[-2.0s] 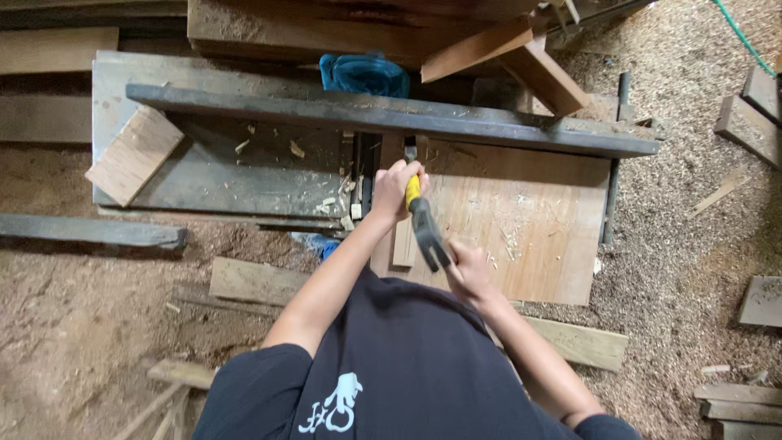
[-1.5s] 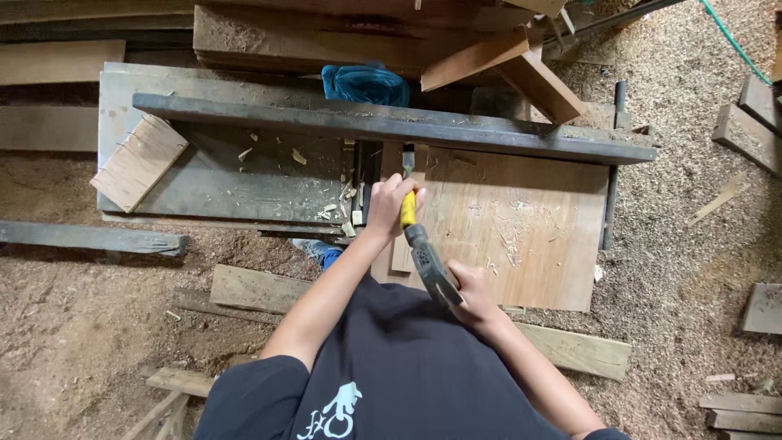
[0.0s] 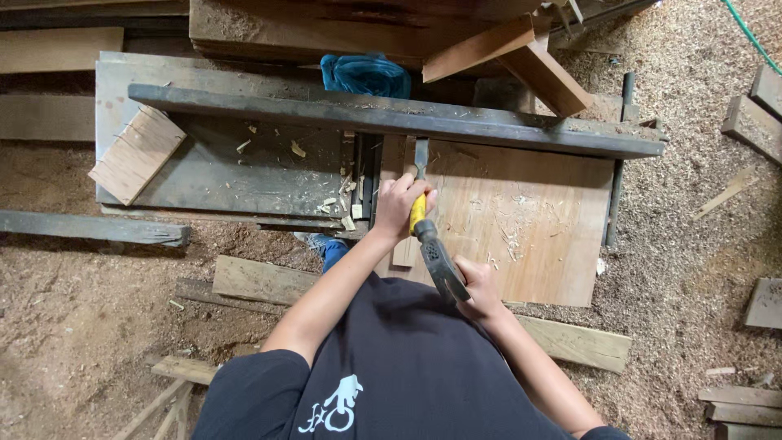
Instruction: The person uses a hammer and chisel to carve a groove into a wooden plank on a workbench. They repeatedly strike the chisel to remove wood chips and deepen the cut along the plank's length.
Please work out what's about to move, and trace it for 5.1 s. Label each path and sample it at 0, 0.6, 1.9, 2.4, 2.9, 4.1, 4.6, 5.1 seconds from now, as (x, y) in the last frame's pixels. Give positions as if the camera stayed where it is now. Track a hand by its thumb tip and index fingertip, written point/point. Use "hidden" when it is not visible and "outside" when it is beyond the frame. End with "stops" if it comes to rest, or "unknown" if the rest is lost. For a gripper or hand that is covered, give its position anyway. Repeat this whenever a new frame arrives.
claw hammer: (445, 268) (450, 262) (449, 264) (453, 267) (453, 266) (443, 245) (452, 271) (455, 277)
left hand: (434, 195)/(427, 192) (435, 185)/(428, 187) (437, 189)/(429, 189) (441, 184)/(432, 185) (441, 180)/(433, 183) stops

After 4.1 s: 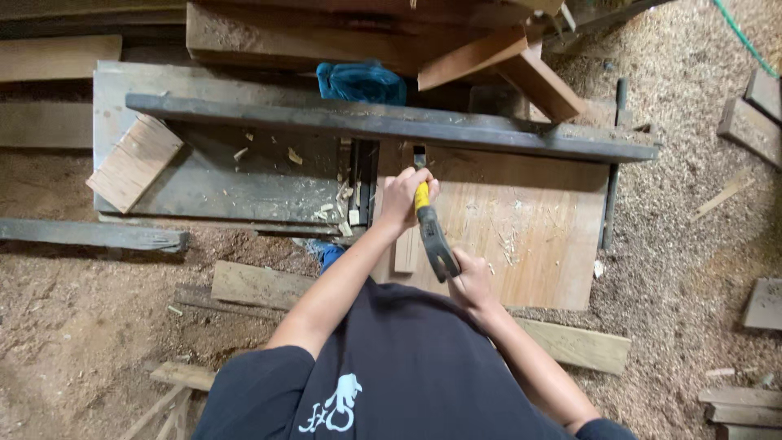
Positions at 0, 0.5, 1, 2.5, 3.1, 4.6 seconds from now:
claw hammer: (440, 249) (449, 274) (452, 280) (445, 259) (452, 262) (443, 260)

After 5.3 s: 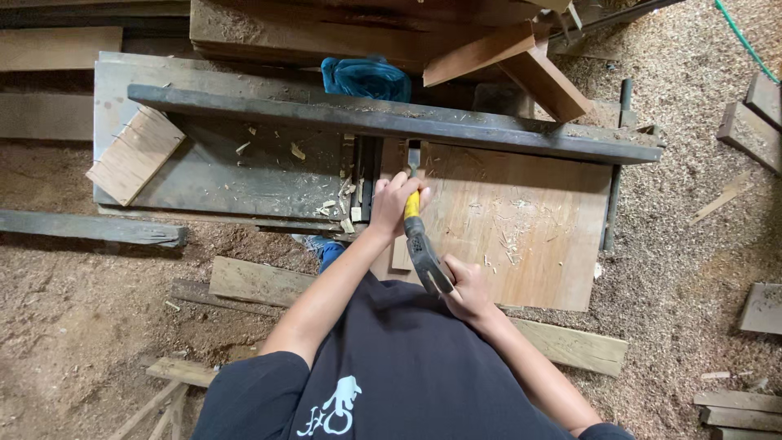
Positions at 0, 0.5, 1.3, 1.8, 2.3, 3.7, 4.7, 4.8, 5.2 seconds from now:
claw hammer: (430, 263) (445, 257) (440, 270) (423, 250) (433, 246) (444, 259) (438, 243) (445, 231) (450, 215)
yellow-handled chisel: (413, 189) (415, 182) (417, 183) (416, 183) (415, 184) (412, 184) (397, 193) (390, 199) (396, 204)
left hand: (428, 192)/(420, 191) (430, 177)/(422, 180) (432, 178)/(424, 180) (431, 183)/(424, 186) (430, 186)/(423, 186) (427, 181)/(419, 181) (413, 191)/(405, 190) (403, 194)/(397, 194) (413, 201)/(405, 203)
right hand: (432, 273)/(445, 279) (441, 264)/(448, 266) (439, 271)/(441, 272) (438, 264)/(448, 266) (439, 263)/(447, 268) (443, 265)/(454, 268) (441, 257)/(446, 262) (446, 240)/(451, 254) (445, 207)/(445, 231)

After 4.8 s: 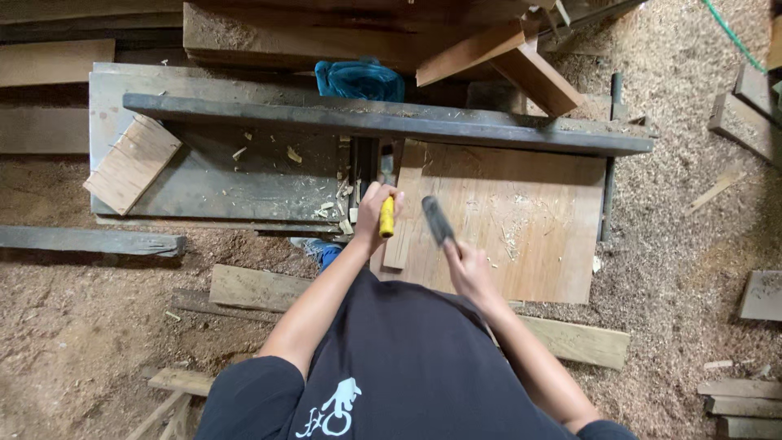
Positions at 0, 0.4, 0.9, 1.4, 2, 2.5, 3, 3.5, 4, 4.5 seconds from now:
claw hammer: (444, 231) (449, 215) (441, 205) (440, 194) (463, 217) (482, 232) (483, 236) (480, 245) (477, 243) (468, 252)
yellow-handled chisel: (387, 200) (393, 206) (395, 204) (396, 204) (393, 220) (424, 211) (419, 215) (427, 186) (422, 192) (426, 184)
left hand: (400, 195)/(395, 196) (410, 203)/(402, 204) (412, 202)/(403, 202) (412, 201)/(403, 201) (418, 215)/(407, 207) (452, 219)/(439, 214) (446, 231)/(430, 226) (456, 195)/(444, 198) (449, 215)/(432, 210) (454, 191)/(435, 200)
right hand: (445, 240)/(451, 254) (444, 207)/(444, 231) (434, 196)/(435, 207) (432, 182)/(435, 201) (453, 224)/(453, 234) (463, 245)/(473, 258) (465, 248)/(471, 252) (460, 251)/(467, 262) (459, 252)/(465, 261) (454, 258)/(461, 266)

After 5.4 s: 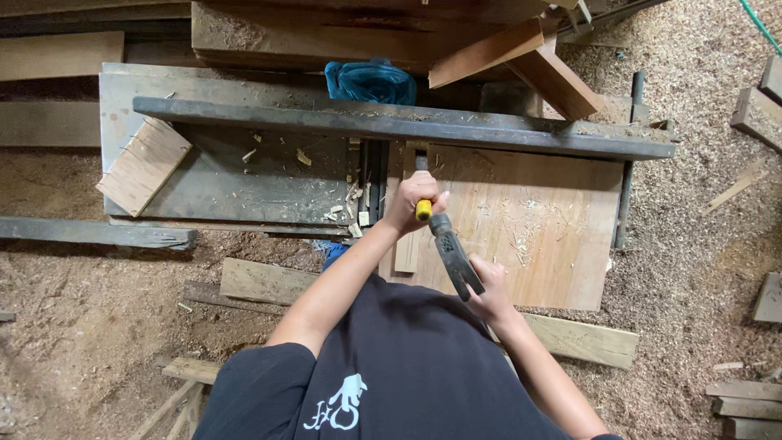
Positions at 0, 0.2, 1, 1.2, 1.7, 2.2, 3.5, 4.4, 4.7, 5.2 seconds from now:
claw hammer: (457, 262) (456, 262) (457, 264) (456, 265) (453, 268) (466, 289) (446, 255) (448, 260) (457, 274) (459, 263)
yellow-handled chisel: (423, 191) (426, 186) (418, 195) (423, 191) (428, 189) (429, 190) (426, 185) (422, 202) (424, 190) (403, 175)
left hand: (447, 197)/(430, 205) (450, 192)/(432, 201) (441, 202)/(430, 210) (444, 199)/(432, 207) (452, 190)/(434, 201) (452, 192)/(435, 202) (450, 190)/(434, 199) (445, 218)/(435, 219) (448, 196)/(430, 205) (423, 170)/(416, 159)

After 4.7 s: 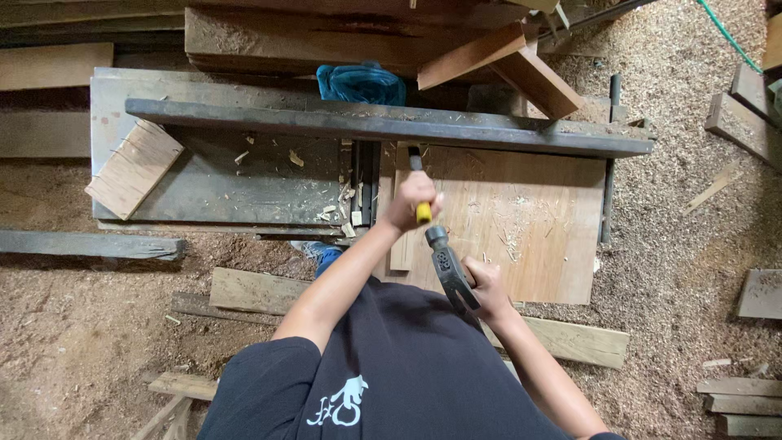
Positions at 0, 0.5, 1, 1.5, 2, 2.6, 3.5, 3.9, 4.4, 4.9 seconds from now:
claw hammer: (453, 274) (455, 264) (453, 267) (451, 266) (453, 267) (455, 271) (459, 260) (456, 268) (456, 268) (441, 249)
yellow-handled chisel: (419, 192) (398, 176) (417, 201) (424, 191) (421, 190) (423, 191) (427, 190) (422, 193) (422, 190) (421, 184)
left hand: (442, 198)/(425, 207) (418, 172)/(411, 161) (444, 212)/(428, 214) (450, 201)/(433, 204) (450, 195)/(434, 203) (450, 196)/(435, 202) (452, 198)/(439, 202) (447, 199)/(434, 204) (446, 192)/(434, 198) (449, 187)/(432, 194)
right hand: (448, 278)/(464, 279) (455, 271)/(465, 271) (452, 274)/(465, 275) (450, 272)/(467, 276) (451, 272)/(462, 275) (452, 275)/(465, 277) (458, 269)/(465, 271) (454, 272)/(464, 276) (452, 271)/(463, 275) (445, 261)/(456, 266)

